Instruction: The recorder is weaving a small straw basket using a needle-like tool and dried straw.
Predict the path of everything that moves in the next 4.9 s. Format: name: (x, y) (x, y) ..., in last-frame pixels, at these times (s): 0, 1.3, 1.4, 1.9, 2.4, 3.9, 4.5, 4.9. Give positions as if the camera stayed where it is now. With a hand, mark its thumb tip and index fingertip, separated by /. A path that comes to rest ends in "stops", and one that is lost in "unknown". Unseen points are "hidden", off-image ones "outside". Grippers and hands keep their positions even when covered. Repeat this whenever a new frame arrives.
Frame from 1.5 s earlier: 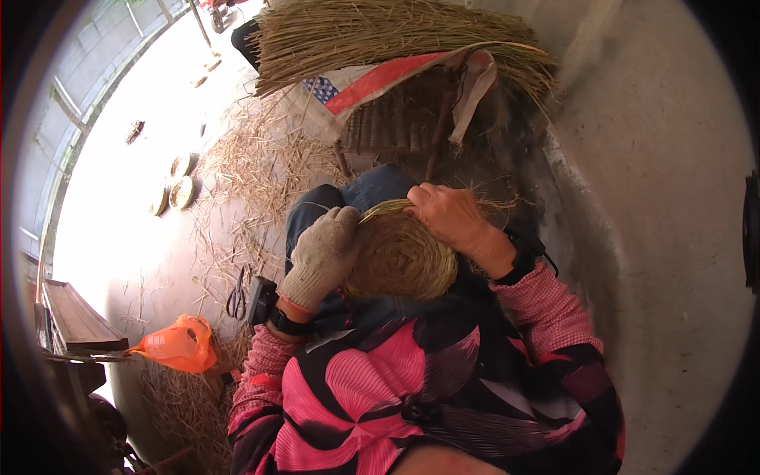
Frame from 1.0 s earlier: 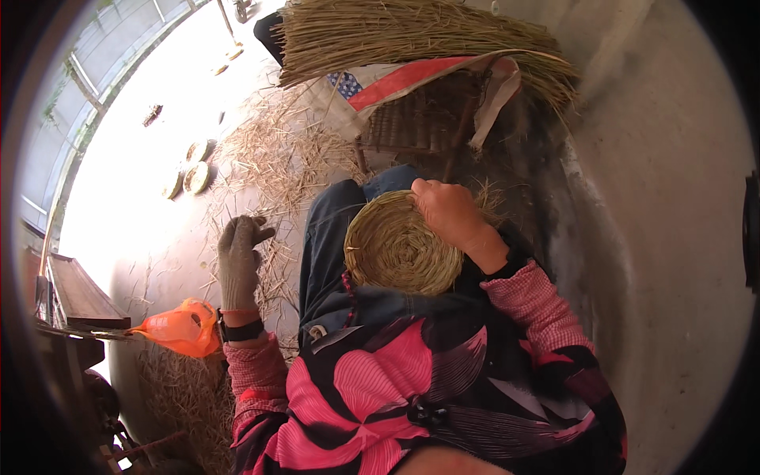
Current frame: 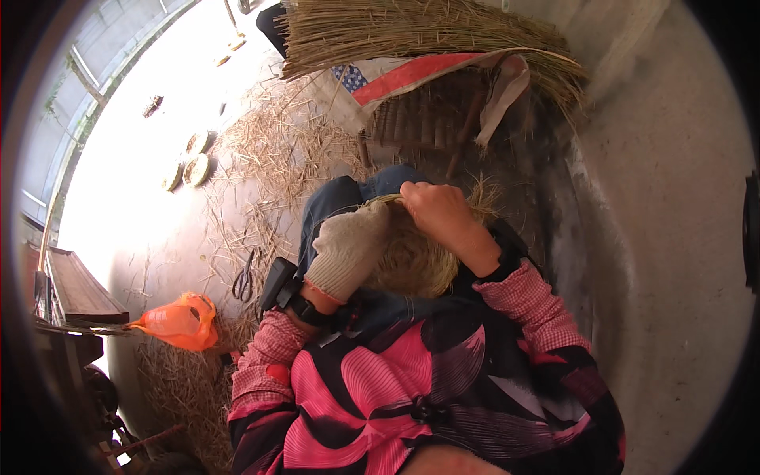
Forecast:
small coiled straw basket in progress: (406, 247) (402, 247) (406, 246) (384, 258) (559, 161) (422, 244) (416, 243) (411, 243)
metal needle with thread: (391, 203) (401, 176) (406, 174) (351, 129) hidden (227, 151) (224, 222) (371, 208)
left hand: (378, 223)/(375, 213) (374, 274)/(374, 250) (365, 266)/(371, 245) (357, 131)/(354, 134) (219, 230)/(216, 234) (228, 149)/(235, 168) (230, 232)/(237, 241) (359, 231)/(360, 223)
right hand: (406, 200)/(414, 199) (382, 213)/(406, 200) (386, 211)/(408, 198) (376, 231)/(395, 214) (556, 156)/(551, 130) (425, 198)/(431, 189) (432, 197)/(444, 196) (419, 194)/(434, 194)

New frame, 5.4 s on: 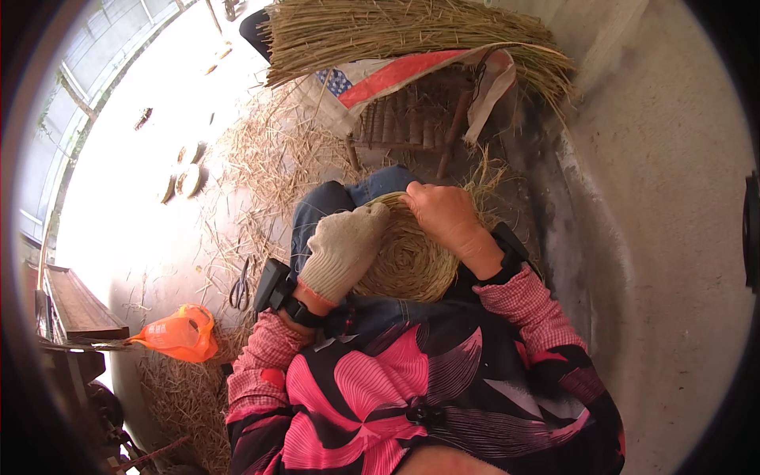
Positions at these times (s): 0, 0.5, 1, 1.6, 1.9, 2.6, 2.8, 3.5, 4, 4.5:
small coiled straw basket in progress: (405, 248) (397, 251) (403, 252) (408, 252) (413, 247) (393, 245) (437, 195) (509, 159) (411, 224) (397, 253)
metal needle with thread: (393, 207) (383, 203) (417, 180) (401, 170) (404, 171) (294, 130) (329, 175) hidden hidden (262, 168)
left hand: (376, 228)/(375, 217) (375, 231)/(368, 218) (230, 232)/(223, 217) (388, 216)/(382, 208) (383, 253)/(384, 237) (282, 107)/(292, 112) (309, 178)/(311, 175) (306, 173)/(298, 139) (298, 187)/(306, 203) (262, 169)/(268, 192)
right hand: (403, 198)/(418, 197) (391, 202)/(407, 199) (411, 217)/(425, 198) (398, 202)/(411, 194) (391, 205)/(413, 196) (386, 210)/(406, 197) (450, 146)/(456, 146) (489, 128)/(463, 130) (414, 170)/(435, 170) (395, 211)/(400, 201)

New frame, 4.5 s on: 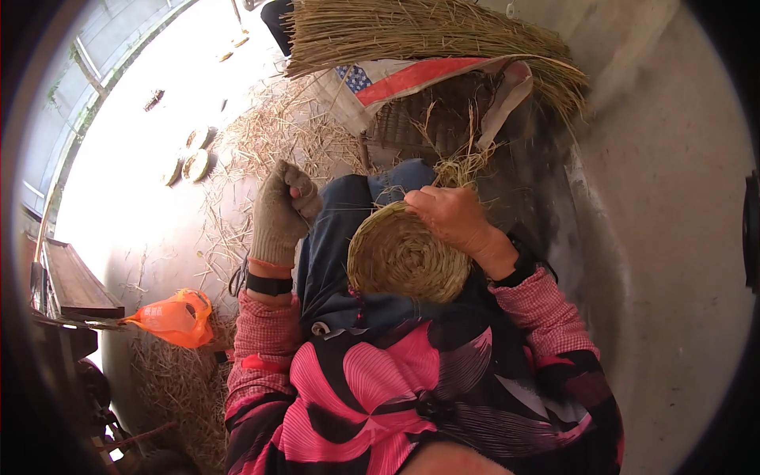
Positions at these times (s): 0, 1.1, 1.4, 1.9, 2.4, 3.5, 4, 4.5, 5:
small coiled straw basket in progress: (408, 253) (404, 246) (407, 246) (408, 248) (407, 249) (401, 253) (410, 252) (395, 257) (406, 226)
metal needle with thread: (280, 158) (380, 215) (392, 208) (395, 205) (394, 204) (423, 178) (404, 181) (407, 173) (255, 77)
left hand: (280, 159)/(284, 183) (354, 233)/(357, 221) (378, 228)/(376, 219) (382, 225)/(382, 216) (374, 226)/(376, 219) (340, 217)/(349, 205) (391, 232)/(378, 228) (341, 185)/(334, 167) (263, 97)/(280, 102)
right hand: (410, 211)/(416, 202) (416, 201)/(425, 200) (418, 201)/(427, 201) (416, 201)/(426, 202) (414, 202)/(425, 202) (427, 210)/(434, 203) (407, 206)/(414, 198) (392, 224)/(416, 211) (414, 188)/(431, 178)

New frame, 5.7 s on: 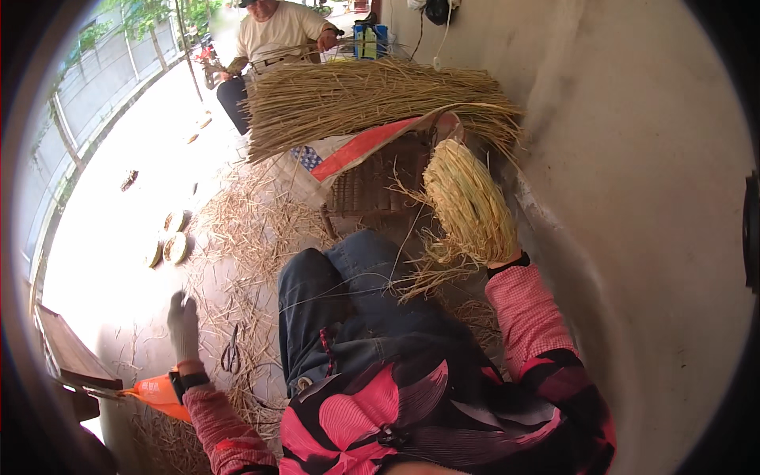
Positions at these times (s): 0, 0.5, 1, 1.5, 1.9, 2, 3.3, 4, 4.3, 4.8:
small coiled straw basket in progress: (470, 203) (398, 256) (365, 301) (368, 302) (373, 295) (369, 297) (373, 296) (368, 298) (374, 295) (375, 295)
metal needle with thread: hidden hidden (238, 239) (217, 281) (196, 296) (204, 293) (377, 230) (363, 234) (364, 234) (379, 233)
left hand: (190, 302)/(185, 297) (254, 221)/(272, 231) (259, 238)/(268, 239) (237, 272)/(247, 292) (203, 305)/(213, 313) (187, 338)/(184, 342) (292, 247)/(295, 221) (325, 261)/(334, 269) (361, 323)/(354, 315) (318, 266)/(310, 235)
right hand: (485, 166)/(457, 174) (403, 206)/(415, 211) (357, 264)/(368, 253) (377, 264)/(388, 260) (382, 254)/(393, 252) (380, 254)/(390, 252) (383, 254)/(390, 247) (367, 259)/(377, 252) (366, 263)/(374, 250) (373, 257)/(389, 251)

